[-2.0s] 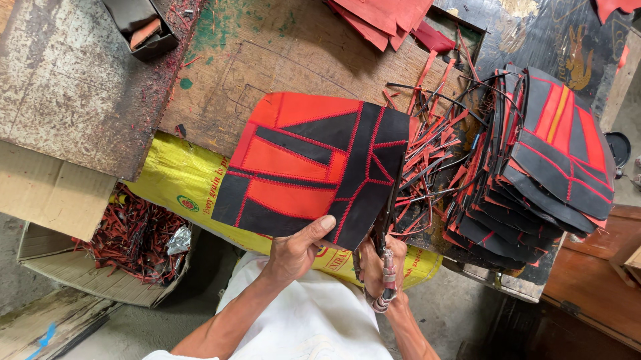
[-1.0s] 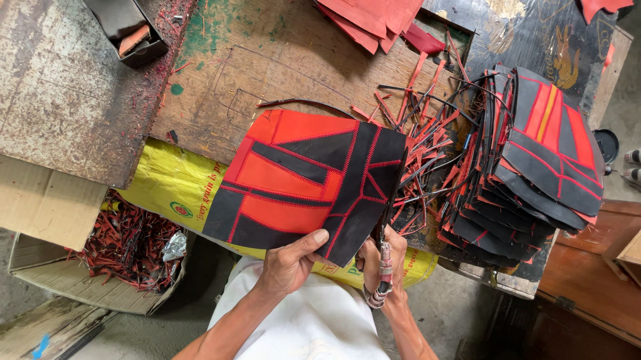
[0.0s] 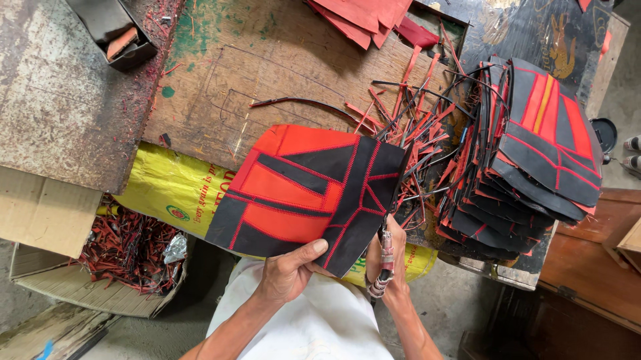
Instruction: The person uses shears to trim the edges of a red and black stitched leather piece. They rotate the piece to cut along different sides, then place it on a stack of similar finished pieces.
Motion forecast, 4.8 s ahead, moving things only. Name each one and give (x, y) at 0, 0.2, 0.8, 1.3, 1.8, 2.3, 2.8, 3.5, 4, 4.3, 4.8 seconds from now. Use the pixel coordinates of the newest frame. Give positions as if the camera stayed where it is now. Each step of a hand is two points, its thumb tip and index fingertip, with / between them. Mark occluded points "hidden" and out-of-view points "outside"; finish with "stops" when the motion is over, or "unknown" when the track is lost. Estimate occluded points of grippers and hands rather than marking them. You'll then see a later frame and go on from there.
red and black stitched leather piece: (309, 198) (308, 198) (309, 197) (308, 196) (294, 170) (295, 140) (298, 30) (314, 93) (302, 71) (304, 79) (309, 78)
shears with wrapped handles: (386, 238) (385, 238) (387, 241) (390, 245) (408, 218) (395, 215) (399, 213) (359, 222) (359, 211) stops
left hand: (316, 242)/(329, 233) (317, 242)/(328, 231) (317, 241)/(329, 231) (315, 244)/(325, 228) (312, 221)/(326, 213) (265, 133)/(254, 66) (267, 92)/(273, 84) (337, 137)/(332, 118) (345, 135)/(332, 113) (347, 134)/(337, 115) (350, 136)/(342, 126)
right hand: (373, 222)/(368, 225) (371, 221)/(369, 228) (369, 225)/(367, 236) (372, 225)/(365, 240) (386, 214)/(384, 233) (377, 217)/(383, 238) (373, 218)/(378, 234) (336, 232)/(340, 231) (333, 217)/(341, 219) (330, 216)/(341, 220) (340, 210)/(341, 218)

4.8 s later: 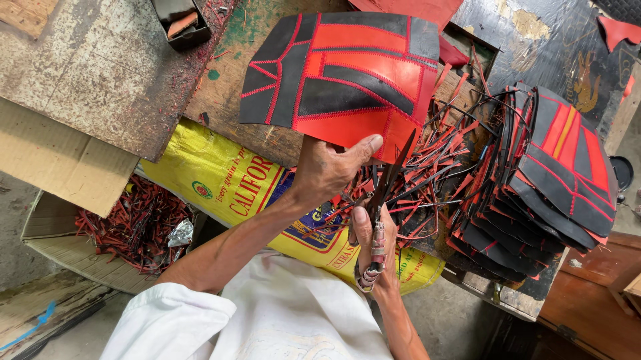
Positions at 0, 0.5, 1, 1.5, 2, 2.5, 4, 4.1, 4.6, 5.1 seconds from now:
red and black stitched leather piece: (348, 80) (351, 86) (353, 88) (357, 87) (364, 92) (361, 91) (375, 101) (366, 94) (338, 94) (337, 94)
shears with wrapped handles: (378, 208) (379, 210) (379, 210) (379, 215) (379, 217) (376, 221) (355, 255) (354, 258) (344, 251) (338, 253)
left hand: (379, 139)/(372, 129) (378, 140)/(375, 119) (377, 139)/(374, 120) (379, 141)/(375, 117) (378, 142)/(378, 112) (377, 137)/(375, 109) (372, 139)/(371, 117) (350, 130)/(358, 108) (296, 151)/(307, 116) (299, 166)/(313, 120)
right hand: (359, 208)/(356, 218) (362, 223)/(360, 223) (363, 227)/(363, 231) (366, 232)/(363, 235) (365, 231)/(362, 240) (362, 240)/(361, 243) (338, 258)/(343, 275) (335, 267)/(342, 283) (325, 258)/(333, 275) (320, 271)/(328, 278)

